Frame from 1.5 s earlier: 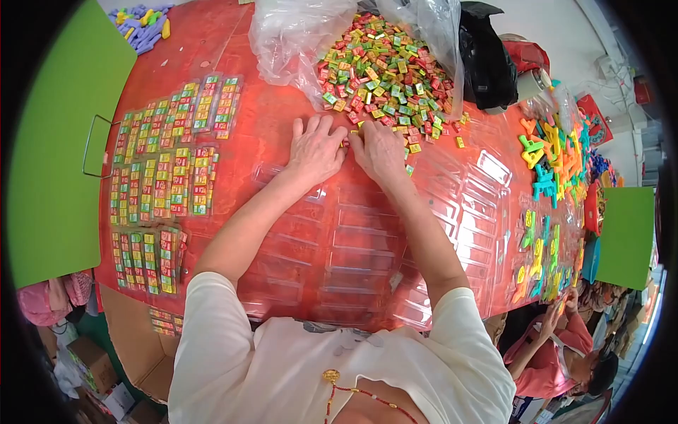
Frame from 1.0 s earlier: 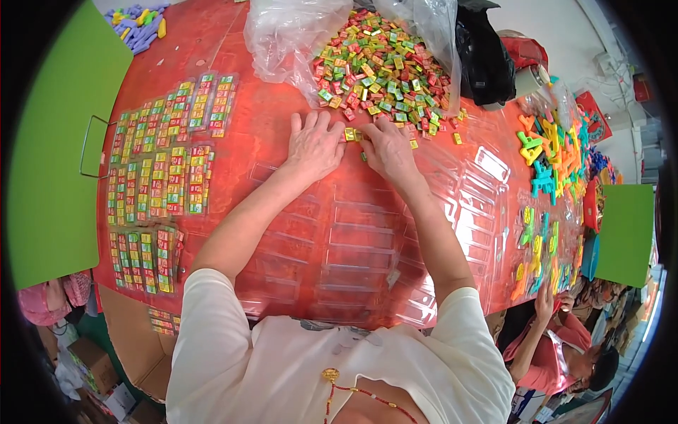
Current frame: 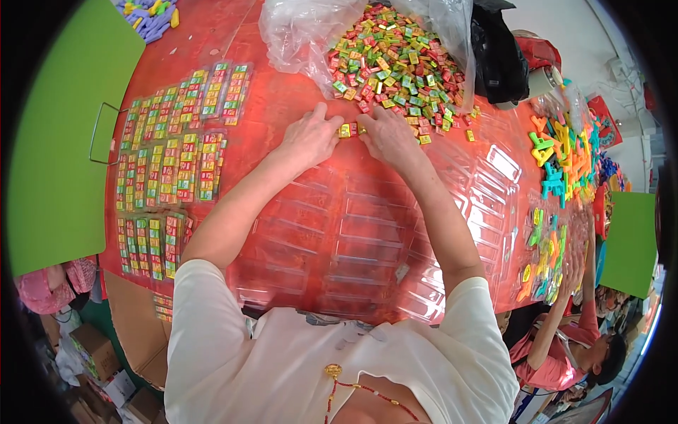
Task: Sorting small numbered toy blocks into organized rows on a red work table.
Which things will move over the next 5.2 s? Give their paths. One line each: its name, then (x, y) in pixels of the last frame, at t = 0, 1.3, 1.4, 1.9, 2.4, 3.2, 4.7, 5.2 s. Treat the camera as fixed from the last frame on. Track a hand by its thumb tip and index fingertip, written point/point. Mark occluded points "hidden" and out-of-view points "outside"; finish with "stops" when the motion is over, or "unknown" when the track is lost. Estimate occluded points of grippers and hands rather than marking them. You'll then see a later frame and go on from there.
row of numbered toy blocks: (347, 130) (334, 134) (326, 142) (295, 171) (303, 172) (307, 159) (302, 154) (260, 107)
clear plastic tray: (300, 174) (300, 174) (300, 174) (296, 170) (303, 171) (310, 159) (302, 156) (260, 108)
left hand: (335, 140)/(338, 121) (324, 136)/(331, 121) (317, 145)/(321, 131) (271, 156)/(278, 140) (278, 171)/(297, 155) (297, 173)/(308, 156) (296, 155)/(300, 128) (295, 133)/(297, 107)
right hand: (363, 135)/(365, 121) (353, 140)/(356, 130) (348, 149)/(351, 139) (329, 176)/(329, 164) (359, 154)/(359, 143) (367, 157)/(376, 146) (326, 145)/(320, 138) (343, 146)/(341, 126)

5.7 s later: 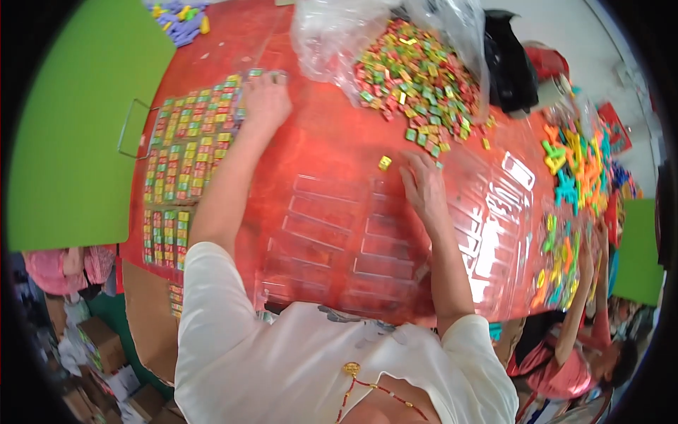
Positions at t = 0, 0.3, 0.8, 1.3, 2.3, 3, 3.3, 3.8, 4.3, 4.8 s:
row of numbered toy blocks: (265, 77) (276, 98) stops
clear plastic tray: (265, 77) (276, 98) stops
row of numbered toy blocks: hidden hidden (400, 142) (400, 144) (391, 142) (393, 145) (394, 153) (391, 162) (386, 156) (382, 157)
left hand: (278, 91)/(276, 77) (349, 136)/(360, 116) (374, 144)/(390, 127) (380, 167)/(391, 156) (376, 145)/(378, 131) (379, 173)/(382, 147) (376, 165)/(383, 148) (377, 169)/(381, 152) (373, 161)/(378, 138) (358, 163)/(361, 149)
right hand: (404, 171)/(402, 157) (443, 169)/(444, 161) (421, 150)/(418, 141) (434, 167)/(438, 164) (391, 156)/(399, 153) (397, 153)/(402, 141) (399, 161)/(406, 151) (394, 175)/(402, 164) (407, 169)/(412, 156) (416, 163)/(415, 153)

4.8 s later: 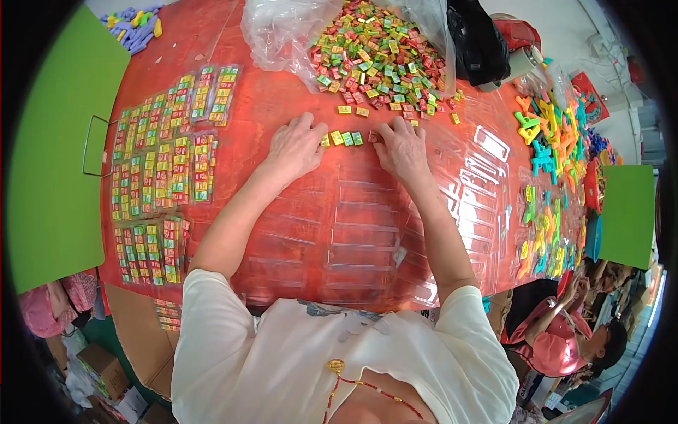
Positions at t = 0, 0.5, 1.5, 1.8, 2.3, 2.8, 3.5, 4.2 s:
left hand: (318, 148)/(319, 133) (314, 151)/(317, 128) (329, 152)/(321, 133) (342, 152)/(340, 131) (334, 150)/(338, 131) (330, 148)/(333, 130) (332, 146)/(336, 130) (318, 151)/(322, 125)
right hand: (380, 142)/(377, 131) (347, 147)/(345, 128) (384, 153)/(388, 130) (391, 139)/(393, 119) (353, 148)/(353, 130) (379, 110)/(383, 107) (354, 145)/(361, 147) (357, 142)/(365, 141)

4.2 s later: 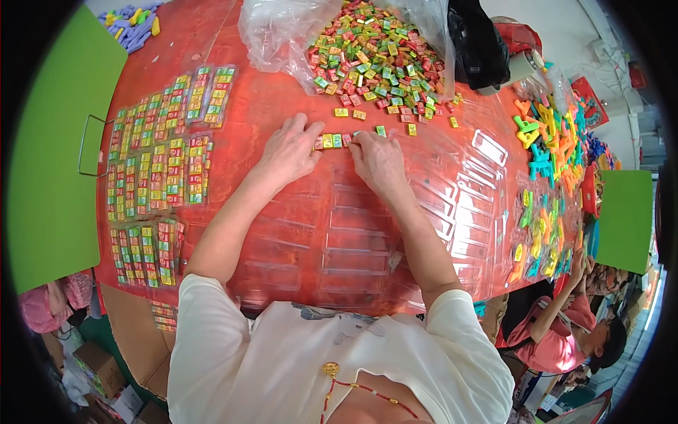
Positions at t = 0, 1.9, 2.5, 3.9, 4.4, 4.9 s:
row of numbered toy blocks: (334, 141) (288, 184) (297, 185) (292, 180) (300, 155) (300, 147)
clear plastic tray: (291, 191) (288, 184) (298, 181) (290, 178) (300, 152) (303, 145)
left hand: (313, 153)/(318, 127) (269, 187)/(276, 169) (283, 185)/(293, 166) (287, 195)/(305, 185) (292, 168)/(306, 154) (290, 160)/(308, 144)
right hand: (353, 145)/(361, 143) (315, 188)/(313, 180) (340, 180)/(337, 169) (319, 186)/(320, 175) (323, 148)/(325, 139) (353, 99)/(359, 95)

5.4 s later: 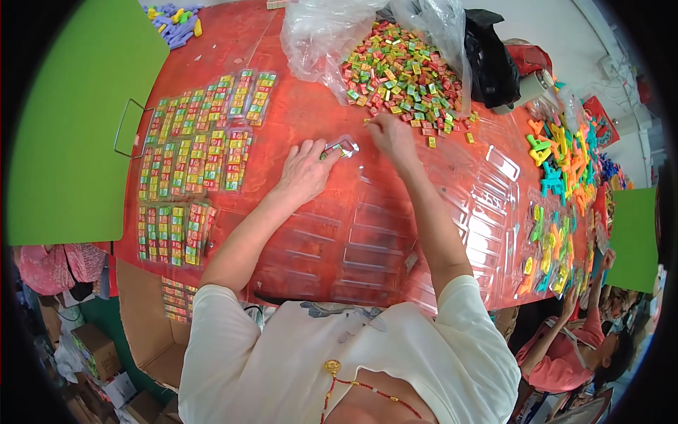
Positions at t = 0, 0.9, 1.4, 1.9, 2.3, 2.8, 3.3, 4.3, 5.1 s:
row of numbered toy blocks: (333, 149) (317, 157) (323, 153) (297, 122) (237, 138) (236, 158) stops
clear plastic tray: (334, 149) (317, 158) (323, 153) (297, 122) (237, 138) (236, 158) stops
clear plastic tray: hidden hidden hidden (361, 171) (375, 172) (380, 172) (367, 145) (356, 164) (356, 164)
left hand: (325, 166)/(337, 152) (288, 137)/(291, 120) (310, 161)/(316, 137) (293, 137)/(290, 112) (244, 157)/(231, 140) (367, 204)/(377, 175) (355, 166)/(357, 148) (328, 142)/(333, 122) (345, 143)/(357, 126)
right hand: (370, 123)/(373, 127) (348, 150)/(336, 134) (341, 158)/(333, 134) (367, 166)/(368, 137) (382, 189)/(384, 165) (385, 199)/(388, 180) (368, 160)/(370, 149) (366, 149)/(370, 141) (358, 150)/(363, 140)

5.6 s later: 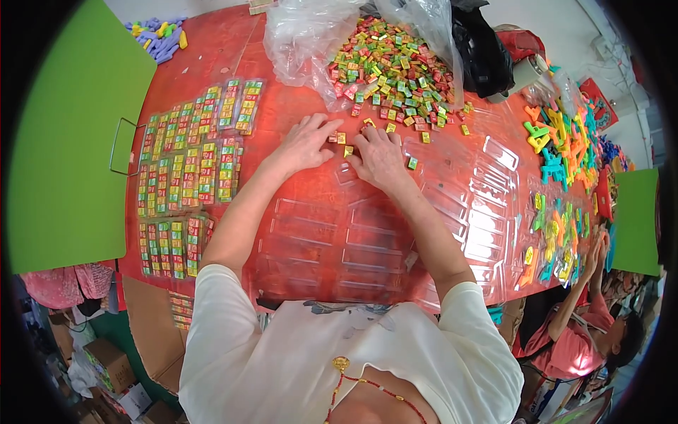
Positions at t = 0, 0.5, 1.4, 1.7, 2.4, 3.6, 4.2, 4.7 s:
row of numbered toy blocks: (339, 139) (340, 137) (350, 136) (354, 141) (350, 140) (339, 136) (343, 139) (363, 159)
left hand: (329, 149)/(340, 121) (327, 145)/(316, 136) (340, 144)/(345, 126) (345, 146)/(353, 128) (345, 148)/(349, 133) (315, 147)/(319, 120) (327, 146)/(329, 131) (345, 165)/(349, 150)
right hand: (353, 154)/(360, 144) (356, 148)/(361, 136) (361, 139)/(360, 129) (373, 149)/(373, 139) (370, 141)/(375, 130) (367, 141)/(371, 130) (352, 146)/(350, 129) (372, 165)/(375, 151)

